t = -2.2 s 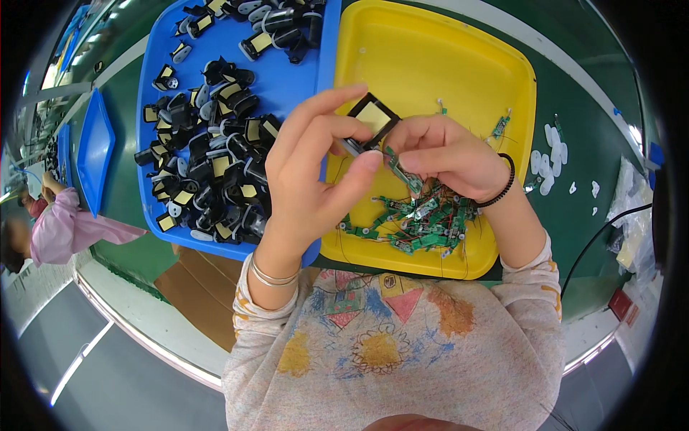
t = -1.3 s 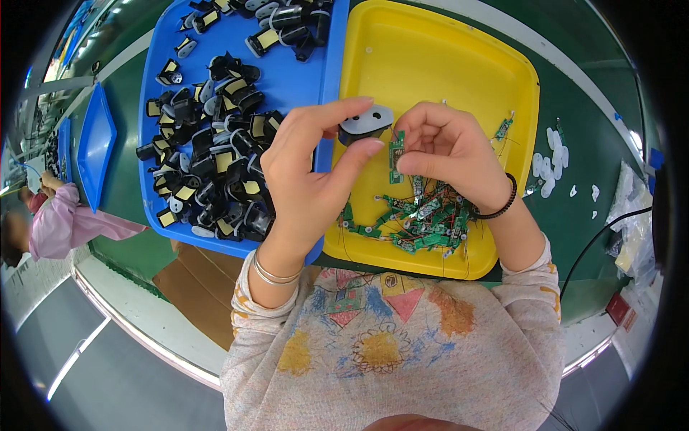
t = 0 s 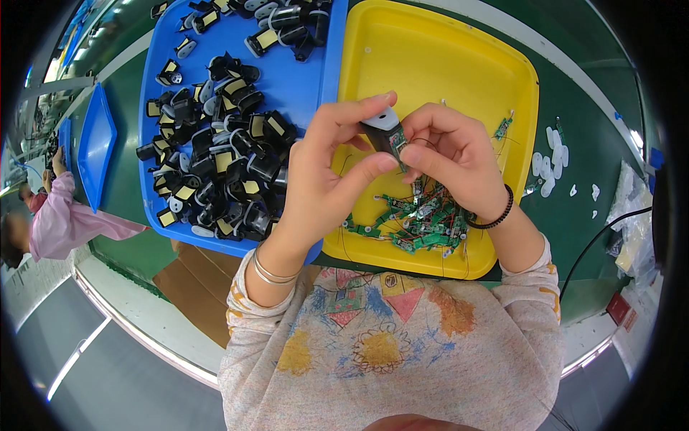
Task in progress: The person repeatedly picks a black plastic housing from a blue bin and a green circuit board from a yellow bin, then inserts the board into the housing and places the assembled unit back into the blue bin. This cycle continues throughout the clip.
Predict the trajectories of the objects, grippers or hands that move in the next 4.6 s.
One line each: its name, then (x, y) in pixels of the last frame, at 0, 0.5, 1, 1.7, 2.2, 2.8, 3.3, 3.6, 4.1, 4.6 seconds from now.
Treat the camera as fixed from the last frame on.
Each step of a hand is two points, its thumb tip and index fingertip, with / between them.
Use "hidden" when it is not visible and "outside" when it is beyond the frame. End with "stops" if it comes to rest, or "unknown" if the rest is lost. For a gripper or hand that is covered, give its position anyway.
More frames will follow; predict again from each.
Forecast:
black plastic housing: (384, 131) (378, 135) (361, 132) outside outside outside hidden hidden hidden hidden
green circuit board: (399, 147) (388, 153) (387, 140) hidden hidden hidden hidden hidden hidden hidden
black plastic housing: (263, 41) (263, 41) (263, 41) (263, 41) (267, 43) (396, 121) (400, 137) (407, 129) (417, 126) (402, 116)
green circuit board: hidden hidden hidden hidden (442, 114) (425, 114) (441, 101) (423, 149) (432, 153) (458, 163)
left hand: (390, 163)/(374, 102) (375, 156)/(375, 110) (385, 149)/(380, 107) (270, 66)/(259, 48) (258, 64)/(254, 55) (400, 119)/(399, 112) (390, 156)/(383, 118) (407, 160)/(397, 123) (404, 145)/(407, 124) (405, 161)/(395, 130)
right hand: (403, 155)/(402, 142) (398, 165)/(405, 154) (396, 151)/(397, 140) outside (442, 119)/(458, 119) (437, 124)/(442, 110) (444, 112)/(431, 105) (418, 156)/(410, 141) (422, 159)/(423, 145) (426, 155)/(444, 145)

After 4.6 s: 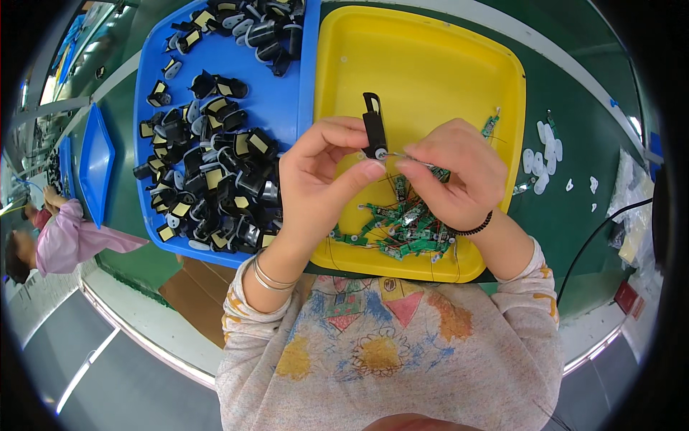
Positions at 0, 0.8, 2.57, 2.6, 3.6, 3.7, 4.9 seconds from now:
black plastic housing: (374, 127) (374, 129) (362, 136) (359, 136) (372, 142) (372, 145) (371, 154)
green circuit board: (433, 170) (429, 176) (402, 154) (402, 154) (396, 149) (389, 151) (380, 165)
left hand: (380, 172)/(367, 142) (379, 167)/(364, 140) (377, 168)/(362, 132) (377, 166)/(363, 129) (380, 173)/(370, 106) (380, 172)/(372, 108) (378, 178)/(378, 121)
right hand: (400, 165)/(416, 154) (395, 167)/(409, 160) (388, 165)/(391, 149) (388, 163)/(390, 146) (399, 156)/(398, 146) (395, 163)/(394, 152) (384, 181)/(390, 171)

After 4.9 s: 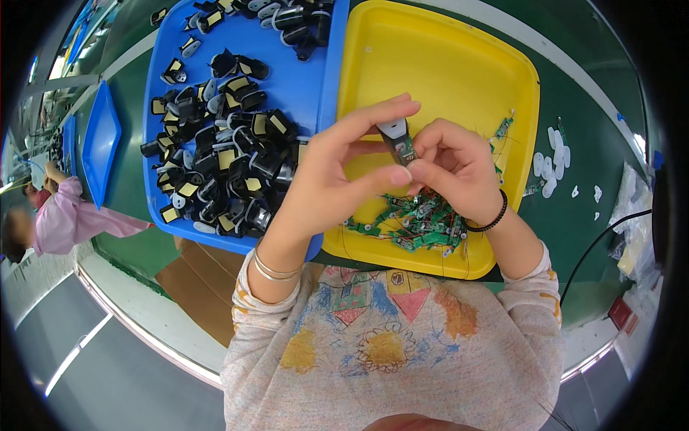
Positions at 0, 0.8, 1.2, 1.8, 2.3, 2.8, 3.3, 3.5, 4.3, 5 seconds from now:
black plastic housing: (397, 140) outside outside hidden hidden hidden hidden hidden hidden hidden
black plastic housing: (252, 68) (254, 64) (256, 61) (326, 92) (400, 126) (401, 124) (387, 108) (389, 110) (397, 118) (380, 143)
green circuit board: hidden hidden hidden (423, 158) (422, 143) (416, 146) (438, 147) (436, 150) (421, 140) (410, 155)
left hand: (404, 164)/(406, 109) (316, 71)/(265, 36) (292, 76)/(257, 69) (330, 100)/(308, 83) (396, 145)/(390, 122) (391, 153)/(394, 131) (387, 149)/(378, 117) (389, 151)/(381, 119) (390, 153)/(383, 123) (400, 183)/(366, 167)
right hand: (408, 168)/(413, 159) (403, 6)/outside outside (426, 164)/(436, 149) (435, 133)/(418, 122) (412, 159)/(412, 140) (420, 146)/(434, 135) (419, 150)/(431, 141) (413, 149)/(414, 133) (406, 163)/(401, 150)

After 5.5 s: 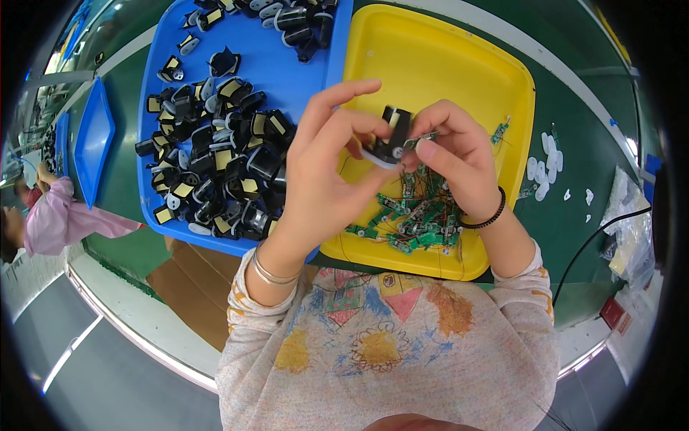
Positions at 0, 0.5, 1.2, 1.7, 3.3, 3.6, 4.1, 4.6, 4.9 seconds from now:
black plastic housing: (390, 137) (386, 138) (392, 138) (397, 142) (358, 124) outside outside stops
green circuit board: (420, 140) (410, 164) (406, 149) (404, 152) hidden hidden hidden hidden hidden
black plastic housing: (225, 62) (225, 62) (225, 62) (225, 62) (225, 62) (222, 61) (216, 59) (372, 104) (356, 96)
left hand: (391, 162)/(375, 133) (381, 141)/(372, 98) (389, 155)/(386, 106) (380, 154)/(387, 109) (385, 137)/(388, 97) (280, 75)/(233, 51) (242, 68)/(231, 68) (379, 132)/(346, 62) (375, 131)/(353, 70)
right hand: (421, 148)/(414, 138) (415, 159)/(418, 144) (412, 150)/(419, 137) (406, 155)/(411, 156) (398, 144)/(397, 132) (415, 17)/(418, 12) outside (426, 158)/(442, 146) (406, 156)/(416, 141)

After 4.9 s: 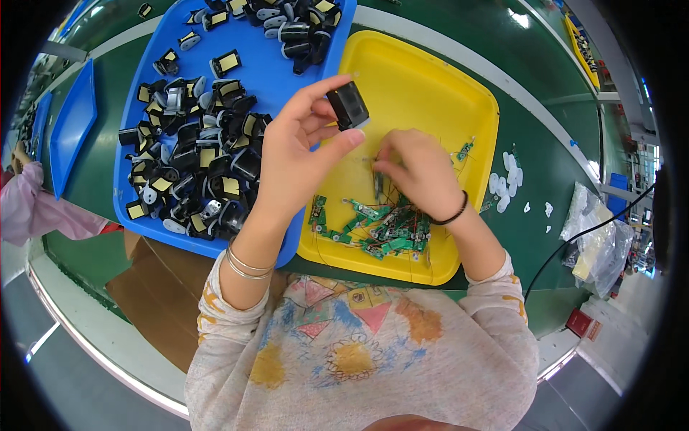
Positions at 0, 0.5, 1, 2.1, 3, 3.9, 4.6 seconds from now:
black plastic housing: (348, 107) (380, 127) (379, 126) (383, 131) (361, 145) (364, 137) (358, 130)
green circuit board: (378, 181) (416, 154) (415, 164) (405, 152) (397, 164) (388, 140) (384, 144)
left hand: (361, 138)/(349, 84) (383, 166)/(371, 134) (383, 162)/(368, 134) (379, 162)/(372, 145) (373, 174)/(375, 126) (371, 155)/(364, 128) (362, 146)/(351, 102)
right hand: (381, 168)/(391, 155) (397, 156)/(409, 141) (395, 157)/(406, 144) (392, 155)/(396, 141) (379, 167)/(381, 157) (384, 148)/(383, 138) (387, 155)/(388, 144)

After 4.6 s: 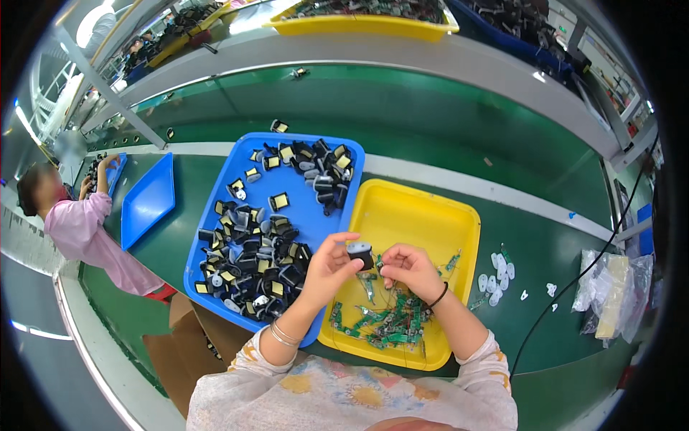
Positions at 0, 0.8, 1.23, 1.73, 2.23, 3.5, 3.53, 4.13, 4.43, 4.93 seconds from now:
black plastic housing: (361, 255) (380, 252) (377, 250) (382, 255) (381, 252) (330, 269) (337, 262) (389, 159) (373, 171) (373, 171)
green circuit board: hidden hidden hidden hidden hidden hidden hidden (365, 275) (365, 274) (366, 260)
left hand: (362, 266)/(357, 237) (367, 267)/(366, 243) (370, 271)/(371, 245) (367, 277)/(372, 248) (368, 274)/(371, 250) (364, 264)/(357, 235) (362, 261)/(352, 231) (307, 238)/(303, 237) (301, 238)/(298, 233) (315, 251)/(316, 244)
right hand: (382, 271)/(383, 264) (383, 268)/(385, 260) (382, 272)/(382, 268) (376, 275)/(377, 275) (375, 277)/(380, 273) (377, 263)/(377, 257) (381, 256)/(380, 250) (403, 152)/(406, 142) (372, 280)/(373, 268) (370, 267)/(370, 261)

